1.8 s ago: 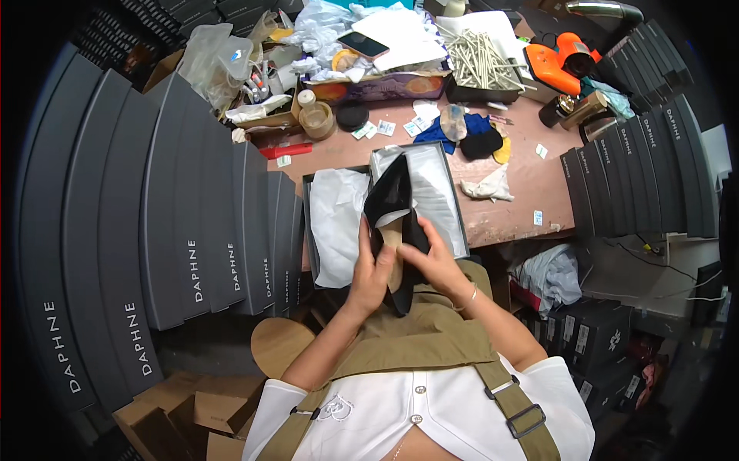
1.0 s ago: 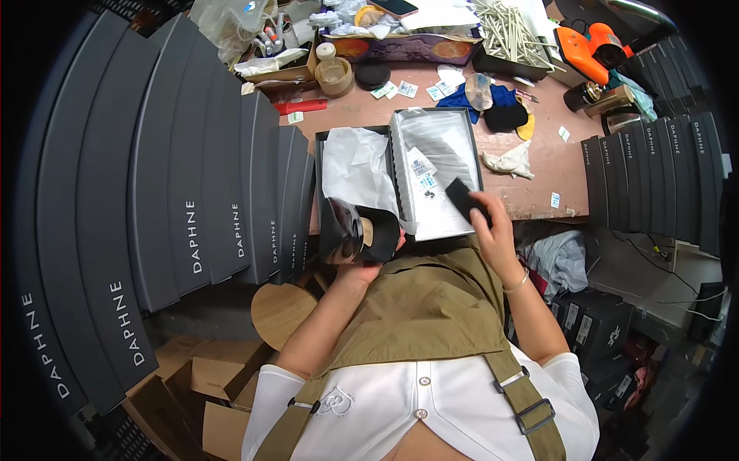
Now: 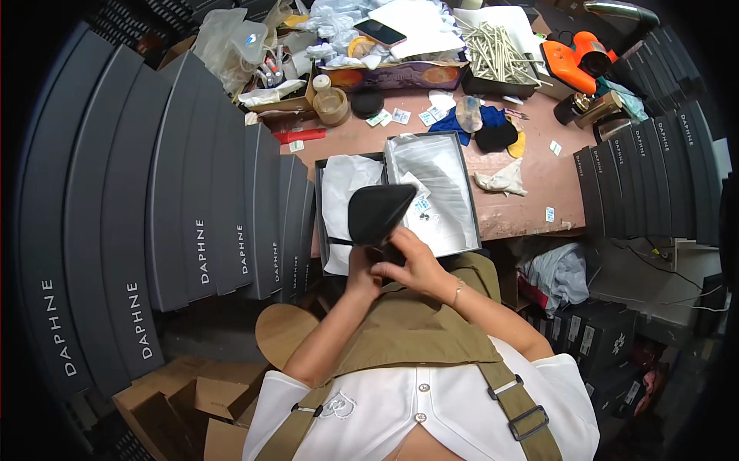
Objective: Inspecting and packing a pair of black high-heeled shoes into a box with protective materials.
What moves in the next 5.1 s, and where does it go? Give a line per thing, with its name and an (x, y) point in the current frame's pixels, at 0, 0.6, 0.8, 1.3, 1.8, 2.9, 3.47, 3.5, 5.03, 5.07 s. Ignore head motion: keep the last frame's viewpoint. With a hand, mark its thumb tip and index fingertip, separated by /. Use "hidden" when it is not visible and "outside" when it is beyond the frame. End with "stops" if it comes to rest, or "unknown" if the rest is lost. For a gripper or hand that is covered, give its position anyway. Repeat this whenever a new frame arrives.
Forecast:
black patent high-heeled shoe: (376, 219) (396, 232) (390, 230) (367, 224) (353, 208) (330, 213) (366, 194) (366, 194) (355, 200) (359, 206)
black polishing sponge: (390, 251) (425, 272) (432, 271) (392, 274) (399, 265) (470, 145) (461, 128) stops
white ribbed foam sheet: (434, 190) (434, 190) (434, 190) (434, 190) (434, 190) (434, 190) (450, 197) (452, 193) (481, 202) (481, 201)
left hand: (359, 235)/(373, 230) (372, 220)/(413, 216) (372, 220)/(403, 211) (359, 216)/(387, 213) (366, 209)/(370, 209) (346, 217)/(329, 206) (444, 207)/(409, 190) (444, 207)/(407, 190) (336, 197)/(348, 190) (341, 200)/(357, 193)
right hand: (383, 266)/(385, 237) (413, 238)/(397, 239) (426, 248)/(413, 255) (397, 296)/(382, 278) (409, 279)/(393, 262) (464, 161)/(476, 136) (472, 175)/(465, 167) (477, 172)/(470, 165) (470, 140)/(476, 141) (466, 140)/(472, 141)

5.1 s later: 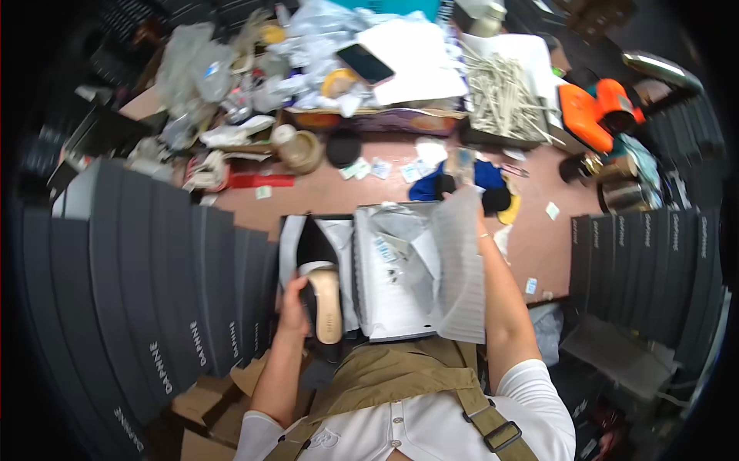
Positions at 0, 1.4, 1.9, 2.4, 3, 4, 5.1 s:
black patent high-heeled shoe: (320, 282) (350, 336) (335, 306) (298, 272) stops
black patent high-heeled shoe: hidden hidden hidden hidden (411, 255) (508, 308) (372, 267)
black polishing sponge: (445, 186) (409, 277) (440, 173) (471, 159) stops
white fabric shoe bag: (410, 236) (410, 236) (410, 236) (392, 247) (411, 266) (394, 298) (403, 268)
white shoe support stick: hidden hidden hidden hidden hidden (513, 304) (411, 276)
left hand: (301, 276)/(320, 264) (344, 339)/(357, 313) (326, 299)/(336, 285) (395, 295)/(379, 268) (391, 301)/(423, 293) (294, 299)/(306, 294) (380, 286)/(360, 252)
right hand: (452, 196)/(460, 195) (400, 263)/(403, 257) (440, 163)/(448, 152) (420, 243)/(418, 227) (431, 296)/(438, 269) (538, 307)/(515, 292) (435, 284)/(446, 285)

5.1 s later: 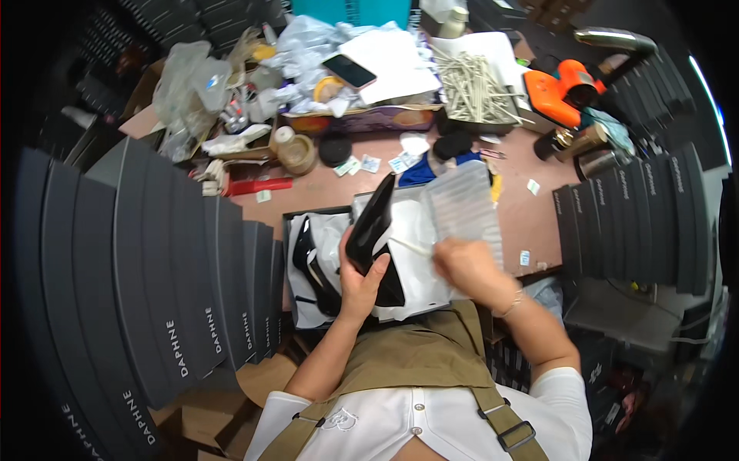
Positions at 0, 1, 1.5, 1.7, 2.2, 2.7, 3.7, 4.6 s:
black patent high-heeled shoe: (375, 242) (355, 277) (365, 298) (331, 283) (368, 305) (374, 330) (362, 336) (372, 342)
left hand: (385, 257)/(362, 231) (321, 270)/(353, 261) (331, 280)/(358, 272) (308, 276)/(335, 266) (335, 291)/(356, 279) (325, 277)/(333, 270) (314, 282)/(329, 269) (334, 285)/(343, 278)
right hand: (435, 251)/(445, 251) (401, 250)/(406, 245) (356, 280)/(362, 276) (376, 281)/(384, 276) (340, 290)/(347, 283) (338, 317)/(344, 315) (335, 314)/(342, 307) (351, 319)/(357, 310)

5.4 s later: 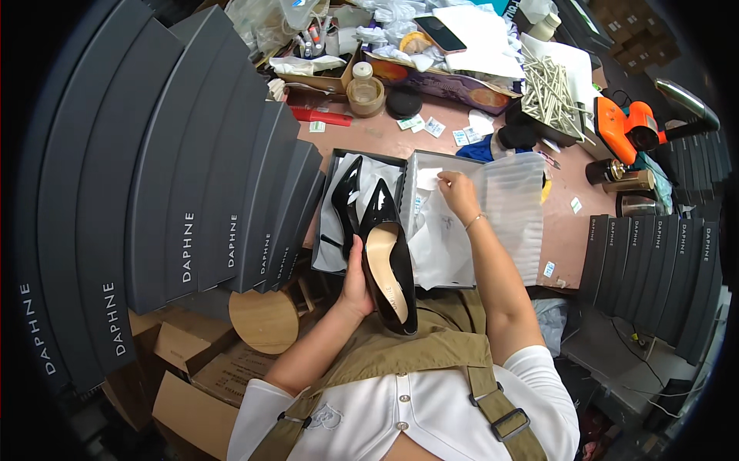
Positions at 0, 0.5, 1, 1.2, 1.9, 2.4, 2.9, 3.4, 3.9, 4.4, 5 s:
black patent high-heeled shoe: (387, 256) (384, 258) (393, 269) (392, 270) (395, 278) (395, 265) (402, 271) (405, 273) (410, 274) (407, 274) (402, 283)
white toe insert: (428, 179) (439, 215) (389, 250) (389, 256) hidden hidden hidden hidden hidden hidden hidden
white foam toe padding: hidden hidden hidden hidden hidden (392, 242) (401, 247) (403, 254) (408, 249) (412, 247) hidden
left hand: (351, 234)/(394, 238) (348, 236)/(389, 234) (383, 258)/(397, 256) (387, 269)/(387, 251) (388, 272)/(379, 238) (392, 266)/(385, 243) (399, 258)/(396, 246) (392, 254)/(389, 233) (398, 253)/(394, 230) (396, 249)/(398, 223) (427, 264)/(406, 215)
right hand: (436, 181)/(438, 175) (444, 211)/(438, 207) (437, 220)/(440, 201) (449, 204)/(452, 187) (394, 241)/(385, 215) (421, 222)/(425, 193) (437, 217)/(444, 204) (410, 277)/(405, 263) (403, 267)/(413, 264) (417, 251)/(430, 215) (409, 257)/(417, 223)

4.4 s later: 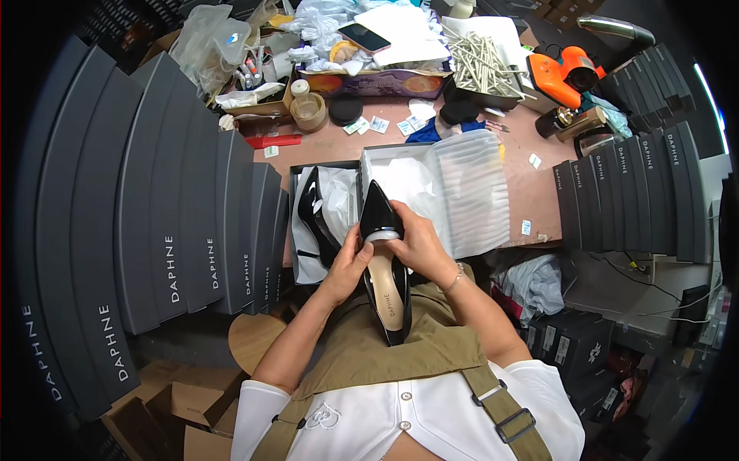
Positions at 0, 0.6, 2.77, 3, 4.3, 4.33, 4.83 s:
black patent high-heeled shoe: (385, 263) (381, 271) (372, 272) (349, 285) (396, 269) (397, 271) (387, 256)
black polishing sponge: (458, 112) (458, 112) (458, 112) (374, 201) (439, 208) (427, 216) (413, 225)
left hand: (367, 241)/(364, 219) (398, 246)/(368, 207) (360, 211)/(376, 208) (311, 241)/(338, 230) (353, 217)/(390, 217) (352, 216)/(386, 215) (342, 243)/(339, 222)
right hand: (387, 239)/(391, 202) (380, 245)/(380, 210) (497, 112)/(498, 94) (383, 189)/(363, 159) (434, 213)/(435, 183) (425, 224)/(429, 188) (409, 246)/(412, 207)

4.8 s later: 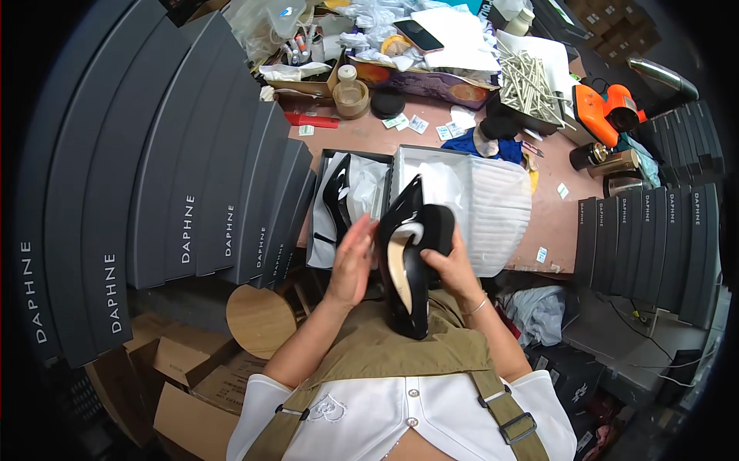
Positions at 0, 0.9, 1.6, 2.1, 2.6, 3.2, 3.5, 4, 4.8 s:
black patent high-heeled shoe: (338, 198) (371, 244) (391, 249) (386, 233) (378, 222) (386, 242) (328, 292) (378, 229) (356, 238)
black patent high-heeled shoe: (403, 256) (417, 214) stops
black polishing sponge: (435, 230) (397, 198) (417, 166) (513, 175) (499, 128) (499, 128) (499, 128) (491, 135) (501, 123)
white foam toe padding: (406, 232) hidden hidden (414, 197) stops
left hand: (362, 235)/(362, 213) (375, 246)/(367, 219) (385, 272)/(396, 240) (386, 242)/(389, 226) (361, 209)/(403, 200) (350, 246)/(381, 243) (362, 247)/(394, 255) (375, 204)/(406, 210) (349, 231)/(370, 227)
right hand: (427, 250)/(437, 212) (403, 221)/(402, 188) (418, 178)/(420, 172) (515, 167)/(521, 159) (488, 177)/(486, 166) (393, 271)/(395, 253) (383, 282)/(371, 253) (505, 141)/(503, 130) (506, 140)/(508, 122)

